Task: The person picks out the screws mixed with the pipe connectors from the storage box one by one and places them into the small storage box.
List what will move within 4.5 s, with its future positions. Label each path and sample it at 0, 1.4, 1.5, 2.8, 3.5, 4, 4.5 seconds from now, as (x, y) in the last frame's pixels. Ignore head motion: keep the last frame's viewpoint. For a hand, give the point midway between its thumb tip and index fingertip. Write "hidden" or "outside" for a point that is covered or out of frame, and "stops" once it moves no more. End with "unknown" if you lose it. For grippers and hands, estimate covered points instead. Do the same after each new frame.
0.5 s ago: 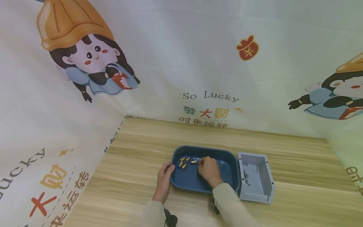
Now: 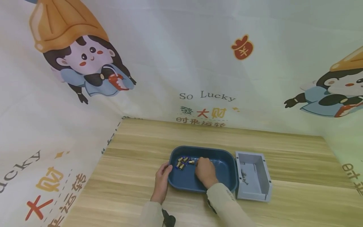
small silver screw: hidden hidden hidden (225, 159) (243, 164) (242, 171) hidden
right hand: (193, 164) (197, 164) (197, 164) (221, 159) (238, 164) (236, 168) (237, 162)

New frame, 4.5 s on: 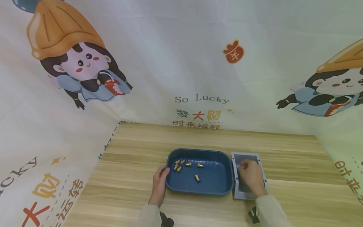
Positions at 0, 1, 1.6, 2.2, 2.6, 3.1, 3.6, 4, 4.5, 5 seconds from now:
small silver screw: hidden hidden hidden hidden hidden hidden (187, 168) (194, 165) (209, 164) (225, 164)
right hand: (234, 163) (193, 155) (182, 161) (181, 164) (183, 164) (183, 164) (187, 166) (192, 163) (206, 161) (221, 162)

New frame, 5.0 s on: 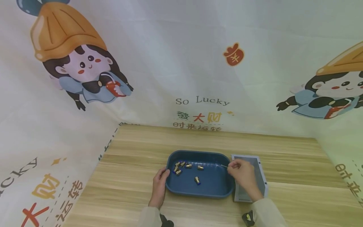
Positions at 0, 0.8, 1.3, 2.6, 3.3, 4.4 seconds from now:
small silver screw: (225, 166) (239, 172) (240, 176) hidden hidden hidden
right hand: (222, 164) (236, 168) (235, 173) (218, 151) (197, 152) (181, 158)

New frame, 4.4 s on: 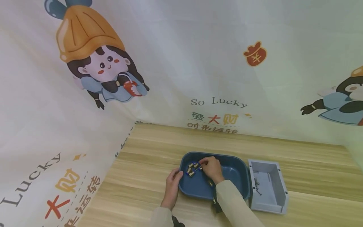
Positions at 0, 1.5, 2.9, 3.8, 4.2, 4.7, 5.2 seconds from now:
small silver screw: hidden (197, 170) (212, 165) (250, 170) (260, 175) (259, 183) (258, 186)
right hand: (195, 160) (195, 165) (210, 163) (245, 168) (253, 172) (253, 179) (251, 181)

